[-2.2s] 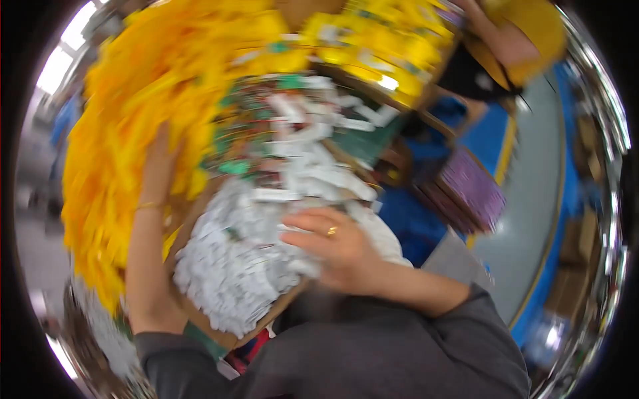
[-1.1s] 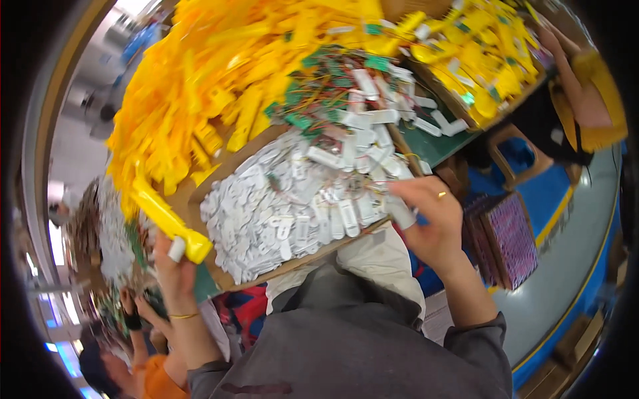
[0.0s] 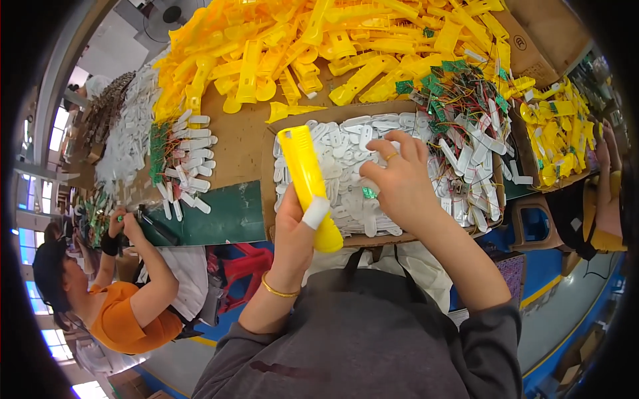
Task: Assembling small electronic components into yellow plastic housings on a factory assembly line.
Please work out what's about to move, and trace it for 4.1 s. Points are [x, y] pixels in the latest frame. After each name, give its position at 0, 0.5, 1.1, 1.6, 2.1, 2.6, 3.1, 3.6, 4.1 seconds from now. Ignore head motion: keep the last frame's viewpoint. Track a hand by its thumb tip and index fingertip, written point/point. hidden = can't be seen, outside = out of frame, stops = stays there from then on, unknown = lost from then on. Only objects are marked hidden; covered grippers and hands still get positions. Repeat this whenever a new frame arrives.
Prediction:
yellow plastic housing: [310, 188] [319, 195] [341, 197] [296, 205] [310, 187] [319, 170] [358, 168] [371, 167] [389, 162]
small white plastic cover: hidden [349, 231] [353, 225] [303, 221] [339, 214] [327, 185] [345, 194] [353, 192] [370, 192]
green circuit board with wires: [369, 193] [369, 193] [369, 193] [362, 172] [368, 200] [370, 207] [356, 210] [367, 210] [377, 202]
left hand: [320, 198]/[315, 174] [325, 208]/[331, 183] [339, 203]/[353, 189] [322, 225]/[320, 196] [367, 214]/[336, 174] [338, 176]/[347, 170] [341, 184]/[368, 180] [363, 203]/[364, 171] [375, 202]/[367, 165]
right hand: [384, 179]/[372, 168] [347, 241]/[341, 232] [353, 222]/[356, 231] [380, 178]/[357, 171] [388, 198]/[370, 176] [381, 204]/[377, 178] [378, 211]/[363, 188] [397, 191]/[402, 151] [379, 194]/[373, 175]

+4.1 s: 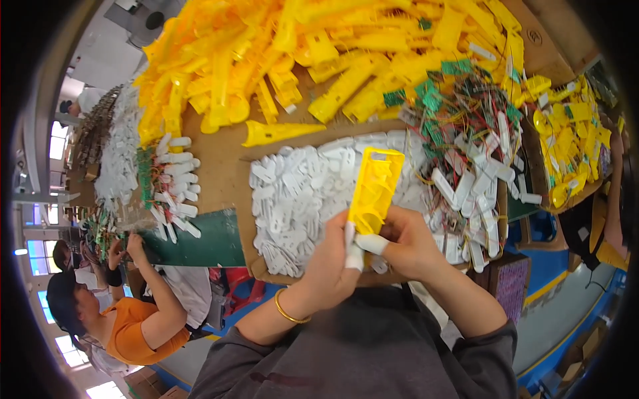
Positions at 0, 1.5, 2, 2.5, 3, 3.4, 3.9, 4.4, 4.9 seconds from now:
yellow plastic housing: hidden [287, 238] [324, 231] [319, 250] [259, 237] [273, 228] [280, 224] [327, 204] [342, 210]
small white plastic cover: hidden [335, 244] [341, 261] [330, 286] [278, 264] [301, 264] [304, 247] [315, 239] [325, 243]
green circuit board with wires: hidden hidden hidden hidden [381, 78] [350, 254] [348, 235] [337, 247] [342, 250]
left hand: [355, 248]/[346, 207] [266, 252]/[307, 219] [310, 224]/[341, 211] [359, 300]/[352, 231] [314, 268]/[293, 224] [337, 265]/[307, 217] [333, 245]/[309, 217] [315, 229]/[345, 213] [327, 236]/[346, 221]
right hand: [359, 243]/[353, 218] [345, 236]/[338, 231] [348, 254]/[345, 253] [369, 218]/[358, 212] [392, 87]/[389, 75] [359, 258]/[337, 235] [367, 245]/[349, 214] [341, 256]/[347, 236] [353, 259]/[346, 242]

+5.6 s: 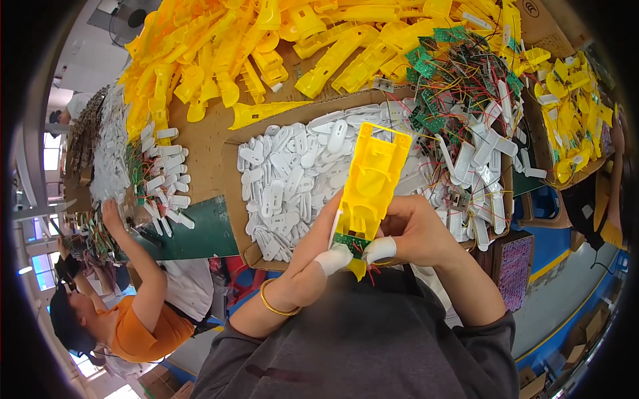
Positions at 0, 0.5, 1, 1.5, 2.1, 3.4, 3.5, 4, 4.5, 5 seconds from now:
yellow plastic housing: [368, 196] [366, 196] [372, 185] [573, 66] hidden hidden hidden hidden hidden hidden
yellow plastic housing: [265, 113] [265, 113] [265, 113] [265, 113] [269, 112] [331, 214] [313, 214] [257, 207] [276, 204] [283, 196]
small white plastic cover: hidden hidden hidden hidden hidden [335, 249] [320, 246] [271, 240] [278, 225] [292, 217]
green circuit board with wires: [350, 244] [349, 242] [352, 232] [572, 63] hidden hidden hidden hidden hidden hidden
left hand: [342, 251]/[348, 191] [344, 245]/[347, 198] [350, 235]/[347, 196] [235, 170]/[248, 154] [249, 116]/[252, 108] [362, 256]/[347, 207] [353, 263]/[341, 213] [309, 238]/[288, 197] [318, 221]/[299, 186] [323, 213]/[313, 182]
right hand: [365, 257]/[352, 221] [359, 247]/[353, 222] [355, 230]/[349, 211] [591, 87]/[579, 75] [402, 220]/[388, 200] [352, 252]/[354, 249] [382, 209]/[375, 203] [381, 122]/[351, 90] [355, 209]/[349, 184] [361, 225]/[354, 198]

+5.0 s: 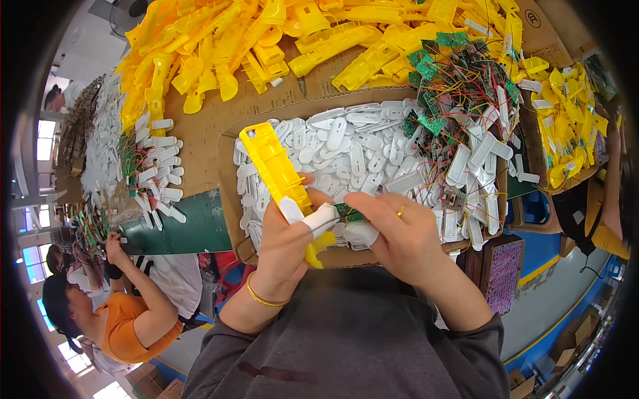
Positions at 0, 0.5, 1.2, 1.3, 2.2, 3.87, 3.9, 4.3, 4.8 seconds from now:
yellow plastic housing: [283, 190] [318, 182] [331, 181] [336, 185] [367, 190] hidden hidden hidden hidden
yellow plastic housing: [224, 76] [224, 76] [224, 76] [224, 76] [224, 76] [225, 84] [221, 81] [254, 191] [338, 195]
small white plastic cover: [292, 211] [305, 217] [318, 215] [320, 215] [338, 224] hidden hidden hidden hidden
green circuit board with wires: [348, 212] [326, 224] [331, 230] [333, 222] [349, 235] hidden hidden hidden hidden
left hand: [324, 207]/[313, 177] [287, 193]/[337, 188] [320, 211]/[332, 190] [335, 224]/[333, 181] [347, 234]/[345, 197] [221, 73]/[224, 73] [214, 72]/[226, 71] [261, 225]/[269, 180] [318, 190]/[358, 189]
right hand: [361, 221]/[356, 193] [343, 230]/[337, 210] [354, 239]/[343, 221] [358, 236]/[349, 213] [353, 234]/[346, 214] [414, 206]/[402, 186] [415, 199]/[400, 179] [356, 168]/[352, 162] [363, 215]/[355, 227]

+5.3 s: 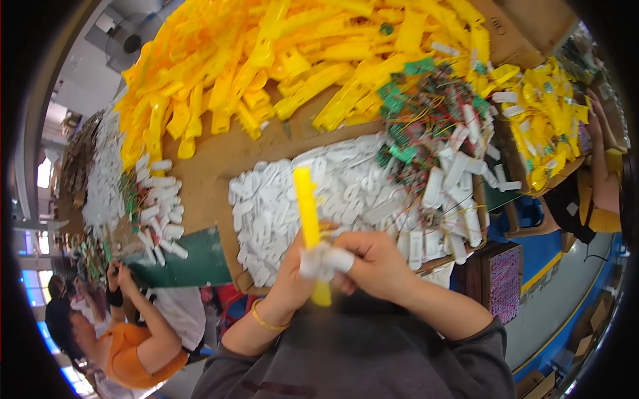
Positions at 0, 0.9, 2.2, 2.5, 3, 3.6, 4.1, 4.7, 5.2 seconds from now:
yellow plastic housing: [312, 231] [234, 233] [282, 224] [294, 216] [304, 216] [342, 216] [361, 195] [525, 71] [525, 71]
yellow plastic housing: [312, 90] [312, 90] [312, 90] [312, 90] [312, 90] [312, 90] [312, 90] [313, 79] [245, 211]
small white plastic cover: [318, 259] [271, 264] [284, 239] [290, 244] [303, 247] [320, 251] [346, 236] hidden hidden
green circuit board with wires: hidden [333, 193] [326, 257] [312, 252] [313, 252] [330, 260] hidden hidden hidden
left hand: [319, 243]/[331, 224] [310, 268]/[278, 219] [288, 220]/[314, 216] [271, 232]/[314, 216] [298, 234]/[316, 219] [329, 266]/[327, 215] [357, 257]/[341, 202] [296, 101]/[292, 85] [255, 252]/[265, 210]
right hand: [327, 254]/[331, 270] [370, 199]/[351, 193] [337, 268]/[333, 243] [325, 262]/[319, 242] [333, 257]/[318, 240] [337, 262]/[329, 240] [357, 243]/[346, 220] [457, 136]/[444, 113] [351, 218]/[342, 215]

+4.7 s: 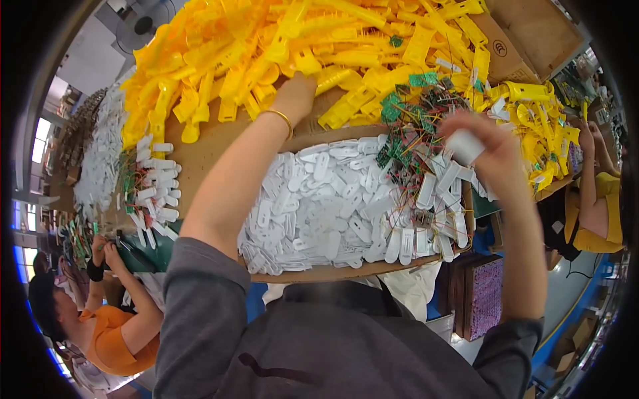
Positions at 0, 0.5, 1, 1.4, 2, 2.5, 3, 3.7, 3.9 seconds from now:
yellow plastic housing: [327, 82] [258, 194] [311, 221] [325, 226] [264, 229] [248, 225] [266, 212] [311, 207] [319, 204]
small white plastic cover: hidden hidden [335, 250] [329, 254] [281, 257] [280, 256] [284, 233] [299, 240] [304, 228]
green circuit board with wires: hidden hidden hidden hidden [378, 149] [317, 239] [330, 237] [316, 244] [316, 235]
left hand: [309, 101]/[307, 85] [263, 234]/[274, 196] [298, 222]/[321, 221] [340, 243]/[343, 227] [316, 268]/[300, 232] [311, 254]/[284, 222] [309, 233]/[295, 212] [294, 228]/[317, 212] [314, 234]/[321, 213]
right hand: [457, 148]/[448, 126] [351, 215]/[343, 211] [339, 246]/[334, 244] [338, 246]/[337, 247] [396, 146]/[375, 132] [336, 243]/[313, 221] [333, 249]/[324, 216] [330, 250]/[315, 229] [335, 252]/[320, 232]

